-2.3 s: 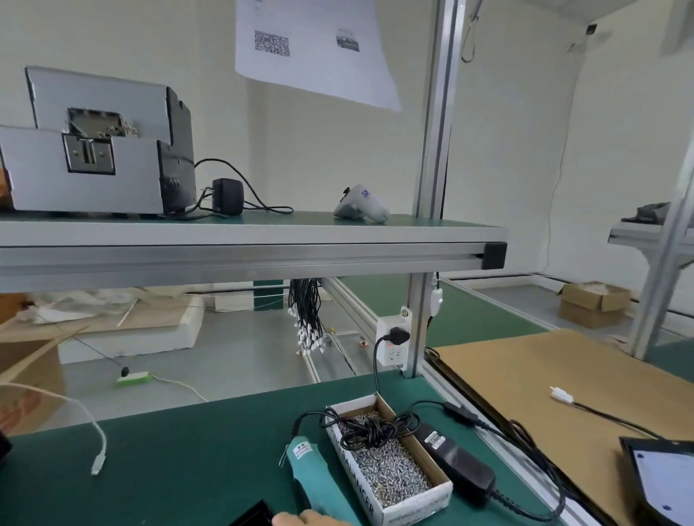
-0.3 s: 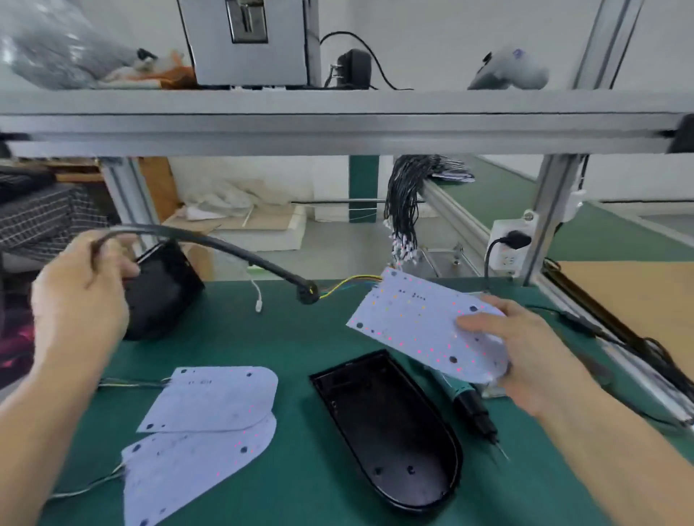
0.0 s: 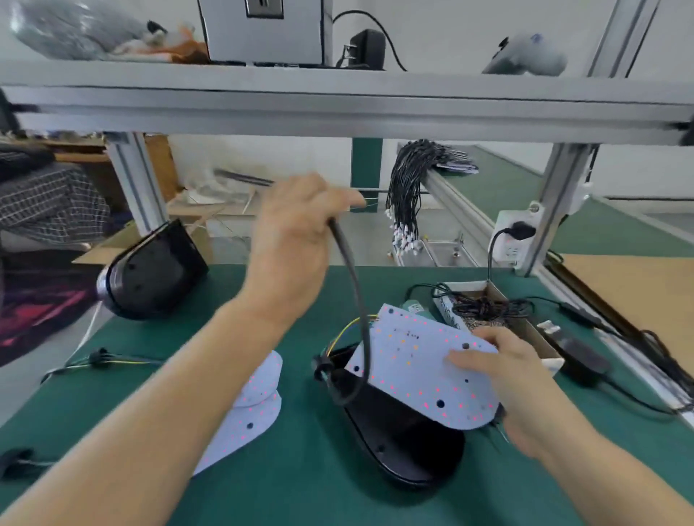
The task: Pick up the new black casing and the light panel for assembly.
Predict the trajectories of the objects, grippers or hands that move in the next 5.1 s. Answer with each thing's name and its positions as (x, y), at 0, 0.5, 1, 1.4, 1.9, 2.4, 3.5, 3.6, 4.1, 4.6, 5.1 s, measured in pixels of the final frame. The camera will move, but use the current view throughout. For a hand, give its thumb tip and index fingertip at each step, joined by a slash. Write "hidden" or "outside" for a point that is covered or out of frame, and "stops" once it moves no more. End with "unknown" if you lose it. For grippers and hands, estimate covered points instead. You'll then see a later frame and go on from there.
black plastic casing: (399, 428) (399, 428) (399, 428) (399, 428) (382, 371) (380, 357) (333, 286) (340, 304) (326, 293) (348, 302) (336, 299)
white LED light panel with cable: (425, 364) (425, 423) (405, 399) (409, 366) (446, 293) (466, 302) (395, 361) stops
left hand: (320, 210)/(355, 198) (461, 325)/(468, 332) (320, 375)/(294, 367) (284, 361)/(295, 363) (328, 309)/(332, 361) (346, 350)/(344, 341) (325, 275)/(322, 244) (328, 283)/(324, 251) (314, 271)/(302, 241) (336, 274)/(331, 229) (315, 268)/(317, 243)
right hand: (445, 357)/(460, 342) (447, 230)/(400, 274) (396, 363)/(432, 347) (407, 331)/(415, 332) (436, 281)/(420, 286) (449, 288)/(432, 294) (345, 261)/(358, 290) (336, 256)/(351, 288) (335, 253)/(333, 274) (333, 255)/(351, 278) (325, 261)/(333, 256)

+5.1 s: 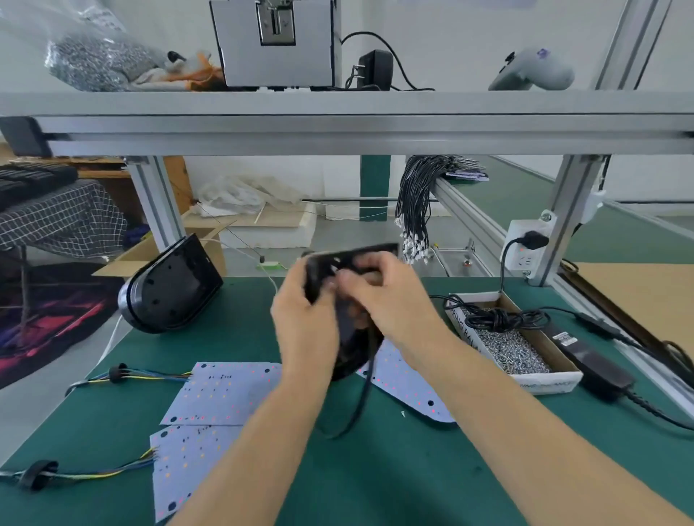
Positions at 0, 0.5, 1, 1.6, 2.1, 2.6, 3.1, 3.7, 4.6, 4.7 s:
black plastic casing: (349, 314) (308, 294) (309, 300) (321, 306) (317, 298) (349, 327) (340, 330) (345, 307) (325, 321) (328, 324)
white LED light panel with cable: (406, 382) (406, 382) (406, 382) (406, 382) (406, 382) (406, 382) (406, 382) (406, 382) (344, 429) (348, 431)
left hand: (328, 283)/(330, 258) (284, 275)/(287, 254) (275, 277)/(276, 269) (298, 287)/(300, 261) (283, 282)/(285, 269) (336, 311)/(341, 281) (324, 344)/(333, 282) (322, 331)/(335, 271) (299, 304)/(297, 291) (301, 306)/(301, 292)
right hand: (337, 277)/(345, 272) (355, 317)/(350, 317) (312, 386)/(307, 362) (328, 285)/(352, 316) (336, 386)/(340, 353) (344, 302)/(350, 282) (332, 295)/(335, 301) (333, 309)/(315, 288) (372, 397)/(395, 387) (366, 408)/(387, 394)

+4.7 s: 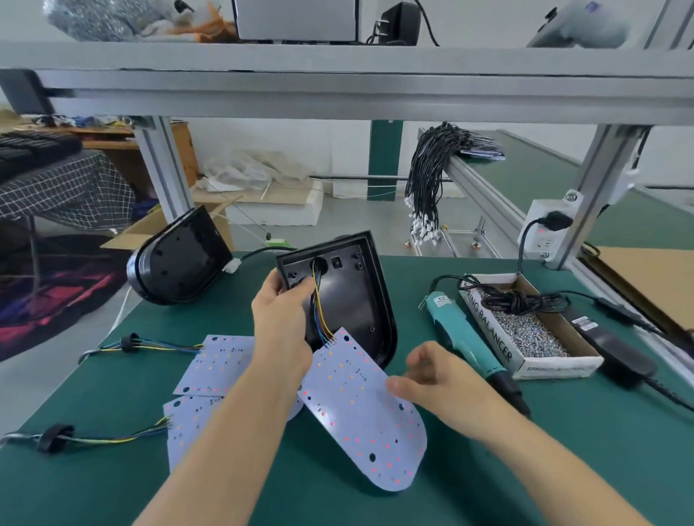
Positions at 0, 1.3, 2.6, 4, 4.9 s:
black plastic casing: (343, 300) (379, 355) (383, 352) (388, 349) (384, 354)
white LED light panel with cable: (363, 408) (382, 356) (378, 353) (390, 351) (389, 358)
left hand: (316, 281)/(316, 267) (375, 270)/(376, 300) (362, 292)/(358, 287) (393, 329)/(395, 302) (390, 335)/(392, 304)
right hand: (381, 386)/(402, 372) (427, 303)/(413, 295) (396, 300)/(392, 304) (416, 250)/(403, 268) (389, 259)/(388, 279)

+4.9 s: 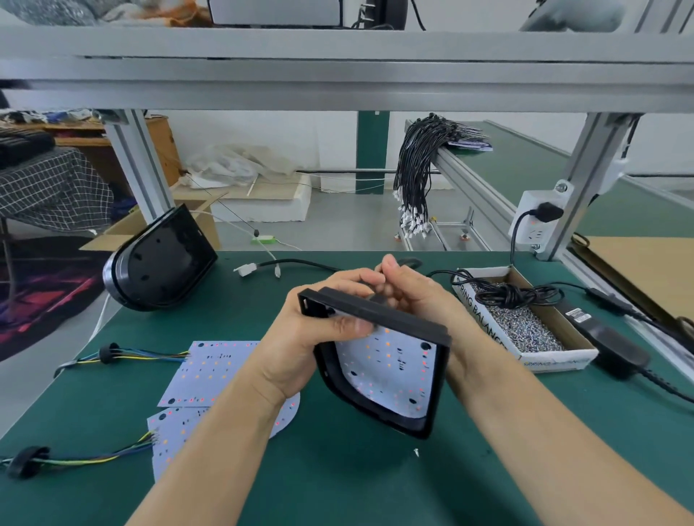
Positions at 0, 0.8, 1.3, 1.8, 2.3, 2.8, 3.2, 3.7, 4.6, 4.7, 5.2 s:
black plastic casing: (380, 360) (384, 355) (394, 385) (393, 385) (385, 384) (386, 386) (384, 385) (396, 388) (401, 394) (401, 389) (382, 378)
white LED light panel with cable: (386, 369) (387, 369) (396, 401) (391, 402) (386, 404) (386, 405) (386, 404) (394, 407) (399, 410) (397, 407) (383, 390)
left hand: (386, 340)/(386, 307) (377, 346)/(386, 309) (391, 357)/(413, 282) (389, 366)/(407, 311) (385, 368)/(350, 318) (383, 372)/(354, 329) (386, 380)/(355, 329) (393, 373)/(374, 334) (408, 390)/(362, 339) (402, 382)/(362, 334) (388, 353)/(392, 293)
right hand: (381, 257)/(381, 278) (401, 257)/(401, 272) (406, 265)/(406, 283) (399, 254)/(397, 283) (383, 300)/(353, 303) (394, 321)/(373, 316) (392, 333)/(366, 325) (404, 327)/(379, 325) (399, 334)/(369, 335) (395, 334)/(363, 328) (403, 303)/(384, 326)

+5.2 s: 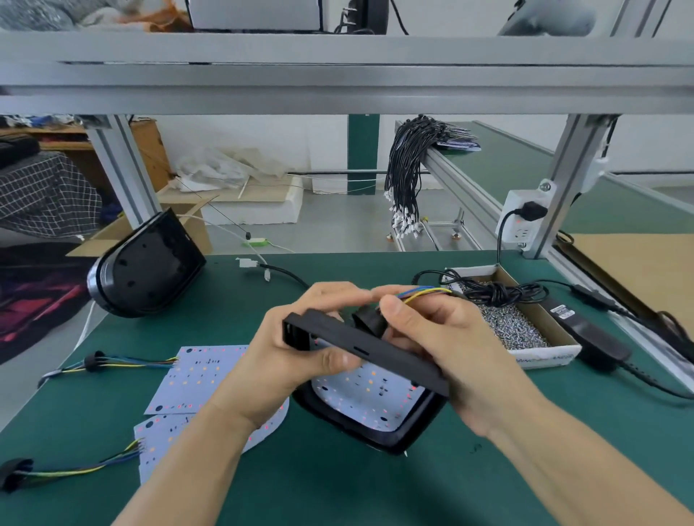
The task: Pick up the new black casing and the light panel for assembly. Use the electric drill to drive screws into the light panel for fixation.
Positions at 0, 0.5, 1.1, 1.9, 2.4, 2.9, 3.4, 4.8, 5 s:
teal electric screwdriver: (483, 395) (483, 395) (483, 395) (483, 395) (483, 395) (483, 395) (483, 395) (681, 213) outside
black plastic casing: (365, 380) (367, 384) (381, 386) (364, 374) (349, 365) (351, 365) (360, 385) (401, 398) (401, 398)
white LED light panel with cable: (367, 392) (368, 400) (379, 402) (364, 386) (352, 371) (351, 373) (360, 386) (400, 406) (400, 406)
left hand: (370, 355)/(376, 295) (372, 365)/(375, 301) (373, 375)/(339, 342) (373, 346)/(371, 304) (356, 334)/(354, 298) (357, 334)/(345, 298) (349, 331)/(341, 326) (476, 311)/(499, 310) (473, 324)/(500, 336)
right hand: (386, 304)/(368, 328) (367, 317)/(357, 328) (376, 328)/(365, 336) (374, 261)/(379, 300) (384, 332)/(347, 294) (354, 344)/(337, 296) (370, 345)/(366, 333) (575, 258)/(593, 251) (615, 248)/(639, 254)

